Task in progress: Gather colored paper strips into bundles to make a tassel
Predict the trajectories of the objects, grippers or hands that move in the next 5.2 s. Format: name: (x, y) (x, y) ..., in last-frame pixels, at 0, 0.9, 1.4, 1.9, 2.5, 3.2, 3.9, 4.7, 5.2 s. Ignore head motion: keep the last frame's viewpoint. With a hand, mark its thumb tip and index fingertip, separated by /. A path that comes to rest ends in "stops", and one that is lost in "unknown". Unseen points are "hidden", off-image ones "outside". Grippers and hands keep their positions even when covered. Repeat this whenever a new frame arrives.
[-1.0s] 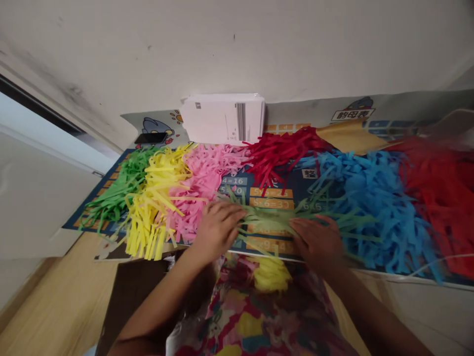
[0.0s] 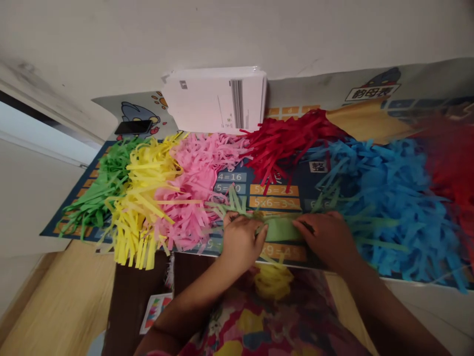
green fringed paper tassel: (281, 229) (280, 225) (287, 223) (281, 221) (280, 219) (280, 218) stops
left hand: (265, 225)/(262, 230) (266, 221)/(265, 220) (278, 246)/(274, 232) (270, 232)/(270, 230) (265, 219)/(260, 225) (279, 229)/(269, 227) (262, 219)/(258, 219) (274, 224)/(275, 220) (263, 217)/(263, 217)
right hand: (295, 219)/(296, 225) (292, 213)/(298, 219) (302, 241)/(294, 239) (295, 227)/(293, 223) (293, 212)/(301, 219) (290, 220)/(292, 224) (300, 213)/(302, 215) (288, 215)/(289, 221) (298, 209)/(298, 215)

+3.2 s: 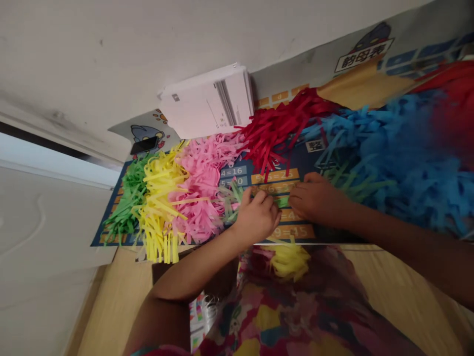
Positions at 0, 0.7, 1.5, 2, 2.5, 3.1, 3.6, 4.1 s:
green fringed paper tassel: (282, 202) (282, 200) (281, 197) (281, 199) (283, 199) (280, 191) (290, 236) (278, 242)
left hand: (282, 212)/(273, 211) (265, 205)/(262, 206) (277, 208)/(278, 205) (266, 203)/(266, 203) (266, 200)/(262, 202) (279, 202)/(279, 200) (270, 222)/(276, 224) (278, 222)/(284, 220)
right hand: (292, 202)/(296, 206) (302, 194)/(305, 196) (289, 197)/(292, 203) (299, 191)/(301, 196) (300, 193)/(304, 195) (282, 196)/(287, 201) (277, 226)/(282, 224) (279, 216)/(282, 212)

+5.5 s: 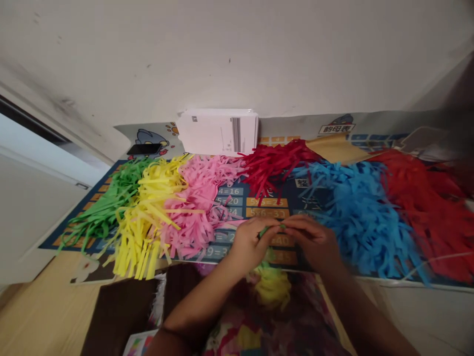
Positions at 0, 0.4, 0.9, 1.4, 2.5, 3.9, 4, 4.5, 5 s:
green fringed paper tassel: (270, 240) (272, 241) (275, 238) (274, 237) (275, 224) (262, 313) (260, 321) outside outside
white string: (428, 261) (428, 261) (428, 261) (428, 261) (428, 261) (364, 280) (382, 292) outside outside
left hand: (278, 228)/(283, 228) (278, 234)/(282, 233) (278, 237)/(278, 236) (286, 240)/(285, 234) (280, 235)/(287, 237) unknown
right hand: (285, 229)/(281, 226) (287, 234)/(288, 229) (288, 236)/(284, 232) (290, 234)/(287, 235) (293, 235)/(291, 235) outside/(471, 251) outside outside outside

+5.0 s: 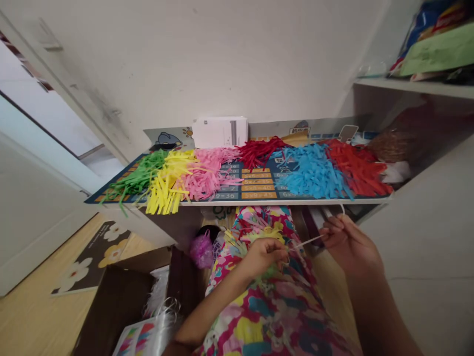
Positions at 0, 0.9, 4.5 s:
green fringed paper tassel: (270, 271) (268, 267) (335, 245)
multicolored paper tassel bunch: (261, 235) (261, 235) (307, 271)
white string: (310, 240) (277, 241) (216, 216)
left hand: (291, 252)/(285, 257) (271, 240)/(268, 237) (215, 214)/(216, 212)
right hand: (340, 217)/(342, 227) (283, 245)/(282, 249) (353, 241)/(355, 240)

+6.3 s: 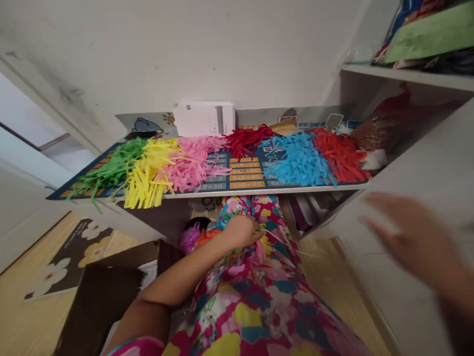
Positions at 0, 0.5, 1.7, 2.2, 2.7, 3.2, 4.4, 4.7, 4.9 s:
green fringed paper tassel: (241, 219) (237, 225) (237, 227) (279, 219) (240, 223) (257, 212) (247, 210) (237, 208) (230, 207)
multicolored paper tassel bunch: (248, 243) (241, 239) (245, 236) (261, 242) (251, 226) (261, 247) (239, 237) (211, 224) (163, 221)
white string: (279, 238) (258, 215) (260, 206) (250, 199) (253, 197) (265, 215) (257, 206) (267, 200) (288, 212)
left hand: (266, 232)/(254, 234) (222, 224)/(217, 228) (233, 208)/(240, 202) (246, 209)/(249, 209) (228, 190)/(233, 203) (267, 242)/(264, 226) (256, 214)/(255, 214) (201, 192)/(201, 203) (150, 194)/(151, 198)
right hand: (324, 227)/(320, 207) (261, 217)/(261, 222) (261, 206)/(262, 211) (251, 188)/(255, 196) (269, 190)/(276, 196) (267, 215)/(276, 220) (262, 201)/(268, 209) (305, 203)/(301, 209) (393, 222)/(395, 233)

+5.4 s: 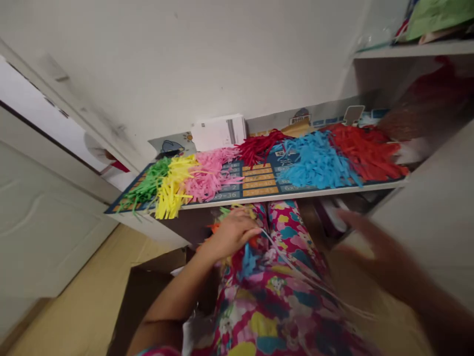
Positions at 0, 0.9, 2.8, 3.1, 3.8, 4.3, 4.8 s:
green fringed paper tassel: (226, 213) hidden hidden hidden hidden (216, 195) (201, 187)
multicolored paper tassel bunch: (241, 249) (261, 230) hidden (218, 231) (207, 216) (226, 228) (206, 213)
white string: (289, 262) hidden hidden (261, 244) (224, 213) (246, 206) (232, 222)
left hand: (262, 230)/(259, 235) (265, 235)/(258, 203) unknown
right hand: (312, 251)/(309, 215) (257, 222)/(258, 217) unknown

